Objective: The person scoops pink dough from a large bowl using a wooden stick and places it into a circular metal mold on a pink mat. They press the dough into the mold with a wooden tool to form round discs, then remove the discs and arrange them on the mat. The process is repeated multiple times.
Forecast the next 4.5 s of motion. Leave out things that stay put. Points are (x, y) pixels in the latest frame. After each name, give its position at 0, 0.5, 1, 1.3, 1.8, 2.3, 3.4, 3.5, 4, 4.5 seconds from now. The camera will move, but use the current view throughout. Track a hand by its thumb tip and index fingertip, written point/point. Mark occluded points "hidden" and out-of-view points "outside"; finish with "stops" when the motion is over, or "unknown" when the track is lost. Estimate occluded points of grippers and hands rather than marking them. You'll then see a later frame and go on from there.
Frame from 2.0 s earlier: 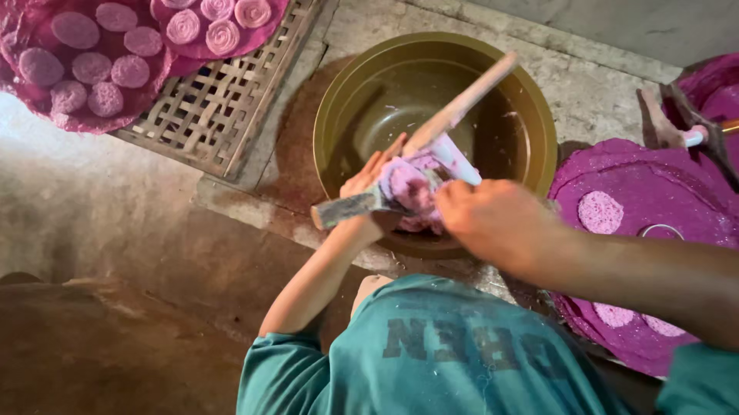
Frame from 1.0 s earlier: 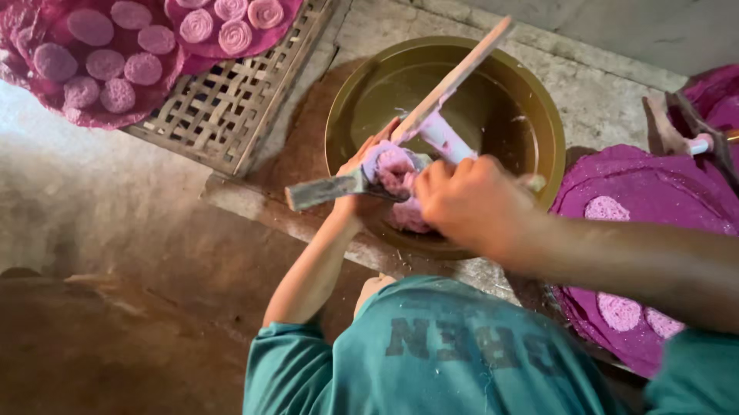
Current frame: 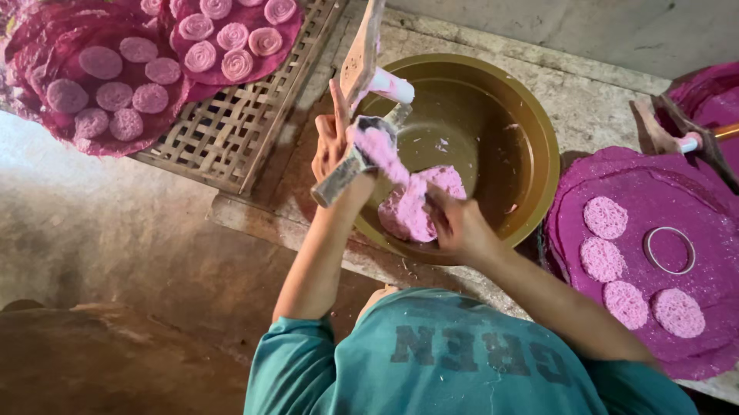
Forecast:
wooden press body with brass tube: (367, 148) (322, 126) (528, 262) (590, 308) (714, 273) outside (662, 259) (662, 249) (651, 246) (663, 238)
wooden plunger with white piston: (365, 71) (326, 69) (687, 218) outside outside outside (701, 262) (705, 259) (690, 258) (701, 245)
small wooden stick: (430, 199) (473, 193) (489, 211) (498, 223) stops
metal ring mold: (669, 250) (669, 250) (669, 250) (669, 250) (659, 254) (649, 257) (715, 257) stops
lump of pink dough: (420, 205) (424, 194) (432, 193) stops
left hand: (382, 142)/(339, 88) (336, 131)/(329, 105) (544, 299)/(566, 255) (605, 331)/(611, 290) (677, 291)/(692, 273) (625, 276)/(639, 257) (612, 180)/(632, 192) (617, 172)/(638, 186) (617, 167)/(637, 182) (630, 160)/(649, 173)
right hand: (432, 208)/(427, 184) (473, 208)/(456, 186) (733, 250)/(682, 164) (731, 381)/outside outside outside outside/(719, 331) outside/(721, 318) (721, 283)/(694, 317) (728, 272)/(700, 298)

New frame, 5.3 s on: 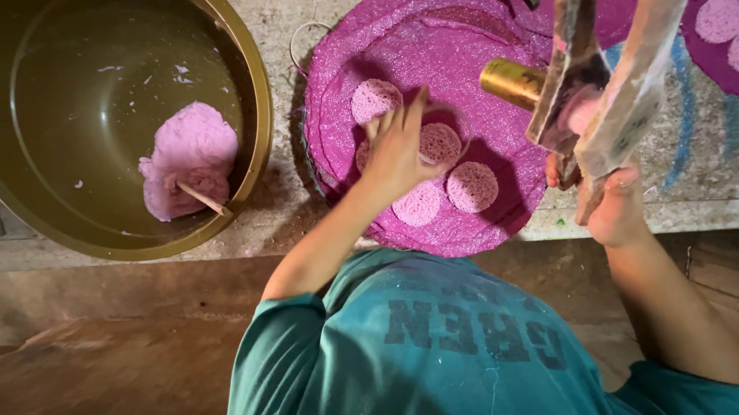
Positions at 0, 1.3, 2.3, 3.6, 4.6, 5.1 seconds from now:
wooden press body with brass tube: (562, 104) (419, 109) (432, 93) (464, 260) (47, 316) (37, 240)
wooden plunger with white piston: (618, 115) (443, 85) (452, 68) (519, 255) (133, 230) outside
small wooden stick: (204, 199) (204, 199) (204, 199) (204, 199) (202, 169) (201, 158)
metal ring mold: (441, 137) (484, 117) stops
lump of pink dough: (189, 160) (189, 160) (189, 160) (189, 160) (189, 160) (195, 183)
left hand: (449, 173)/(418, 88) (344, 29)/(357, 46) outside/(371, 15) (511, 272)/(532, 226) (41, 350)/(71, 314) (48, 216)/(7, 212)
right hand: (632, 180)/(572, 157) (476, 95)/(496, 130) (484, 78)/(500, 107) (550, 305)/(576, 263) (148, 150)/(115, 159) (217, 159)/(214, 154)

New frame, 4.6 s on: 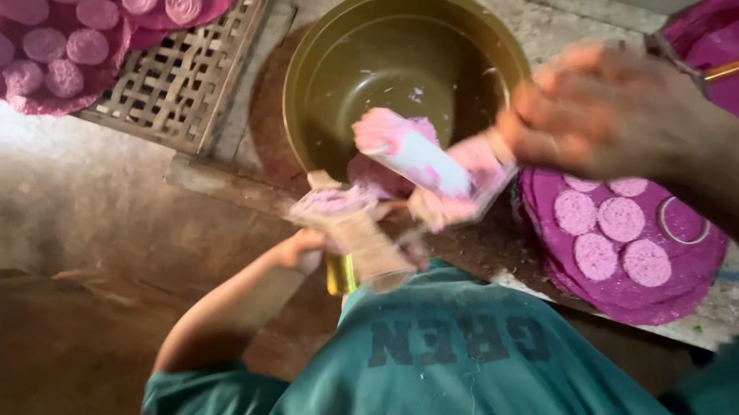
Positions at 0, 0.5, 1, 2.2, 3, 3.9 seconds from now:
wooden press body with brass tube: (344, 219) (325, 155) (331, 145) (357, 174) (337, 168) (305, 120)
wooden plunger with white piston: (464, 182) (324, 82) (327, 75) (400, 111) (377, 90) (304, 28)
small wooden stick: (440, 162) (429, 151) (438, 193) (408, 171) (402, 160) (428, 165)
lump of pink dough: (393, 167) (398, 168) (401, 163) (386, 192) (386, 192) (388, 182)
left hand: (331, 246)/(357, 227) (348, 141)/(323, 124) (353, 134)/(323, 106) (384, 193)/(379, 133) (335, 136)/(329, 89) (336, 120)/(302, 87)
right hand: (549, 131)/(528, 127) (442, 157)/(437, 152) (463, 203)/(437, 194) (434, 193)/(433, 184) (470, 183)/(465, 169) (421, 167)/(416, 159)

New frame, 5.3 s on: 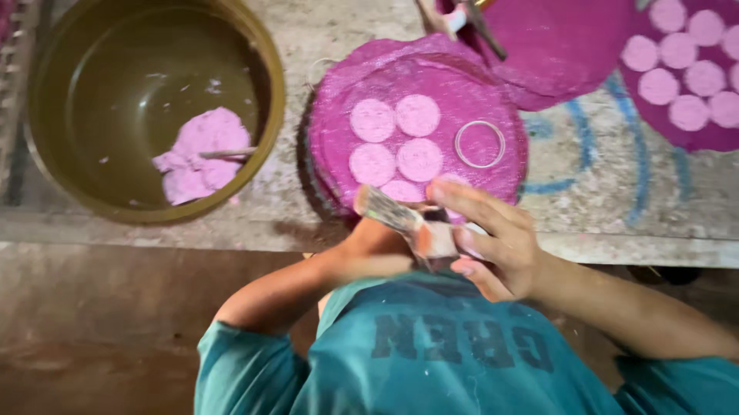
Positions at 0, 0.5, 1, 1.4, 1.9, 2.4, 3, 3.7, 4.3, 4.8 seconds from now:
wooden press body with brass tube: (418, 228) (480, 167) (579, 135) (562, 138) (416, 208) (482, 174) (429, 180) (413, 156) (411, 157) (396, 142)
wooden plunger with white piston: (468, 236) (530, 196) (643, 154) (619, 161) (457, 186) (531, 154) (467, 157) (445, 147) (440, 148) (424, 136)
metal ring mold: (479, 144) (446, 164) (418, 180) (423, 183) (391, 165) (396, 171) stops
round stack of magenta mats: (418, 133) (417, 156) (393, 133) (386, 124) stops
left hand: (442, 251)/(455, 225) (363, 219)/(312, 195) (292, 133)/(271, 97) (399, 207)/(409, 190) (326, 108)/(398, 77) (379, 154)/(375, 147) (333, 92)/(385, 77) (347, 89)/(358, 97) (347, 83)/(361, 93) (337, 65)/(355, 73)
right hand: (453, 264)/(458, 217) (528, 271)/(490, 224) (567, 218)/(557, 171) (550, 222)/(547, 181) (495, 216)/(453, 234) (565, 190)/(559, 226) (497, 179)/(485, 219) (469, 161)/(478, 186) (462, 160)/(469, 192) (449, 152)/(451, 163)

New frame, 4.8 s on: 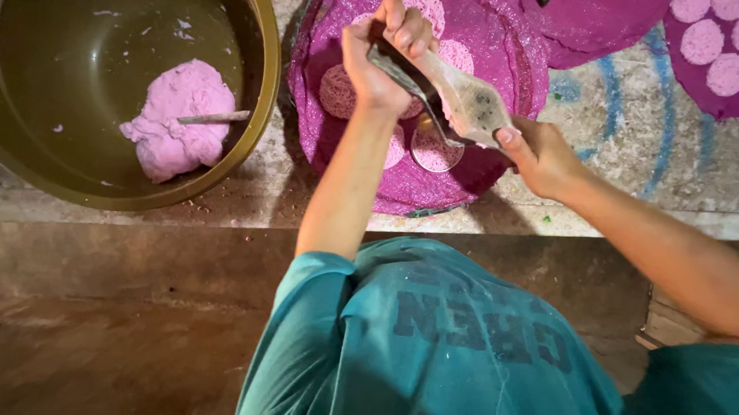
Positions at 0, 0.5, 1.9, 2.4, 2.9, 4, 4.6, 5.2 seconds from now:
wooden press body with brass tube: (439, 113) (573, 130) (517, 121) (496, 107) (483, 99) (297, 366) (142, 201) (108, 208)
wooden plunger with white piston: (473, 106) (619, 135) (547, 99) (518, 82) (503, 79) (332, 388) (107, 165) (21, 147)
metal ring mold: (438, 146) (450, 145) hidden (497, 112) stops
left hand: (372, 16)/(394, 28) (428, 171)/(426, 127) outside/(493, 6) (430, 13)/(438, 33) (422, 1)/(425, 22) (289, 352)/(315, 294) (157, 237)/(180, 215) (139, 231)/(142, 201)
right hand: (503, 126)/(498, 134) (616, 202)/(564, 171) (573, 123)/(553, 169) (548, 95)/(554, 128) (533, 96)/(533, 116) (373, 376)/(391, 314) (124, 116)/(63, 98) (166, 171)/(56, 199)

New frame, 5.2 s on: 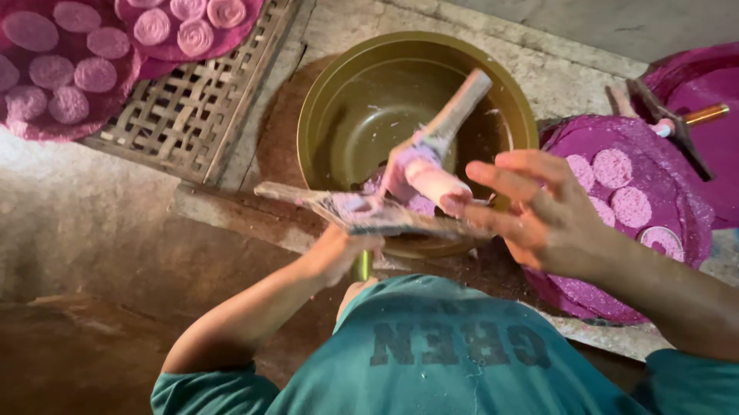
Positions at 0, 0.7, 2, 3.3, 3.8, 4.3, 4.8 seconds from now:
wooden press body with brass tube: (360, 213) (342, 183) (370, 177) (337, 107) (327, 71) (588, 265) (738, 293)
wooden plunger with white piston: (421, 159) (332, 115) (405, 104) (339, 14) outside outside outside
small wooden stick: hidden (430, 160) (438, 173) (451, 176) (451, 184) (522, 210) (660, 260)
lump of pink dough: (398, 194) (410, 190) (408, 201) (410, 190) (423, 177) (431, 197) (431, 197)
left hand: (378, 239)/(387, 216) (367, 163)/(336, 137) (381, 162)/(376, 134) (366, 112)/(343, 86) (353, 87)/(326, 59) (608, 302)/(623, 277) outside
right hand: (509, 208)/(458, 204) (447, 166)/(443, 162) (489, 188)/(482, 180) (449, 182)/(444, 162) (455, 197)/(460, 203) outside outside

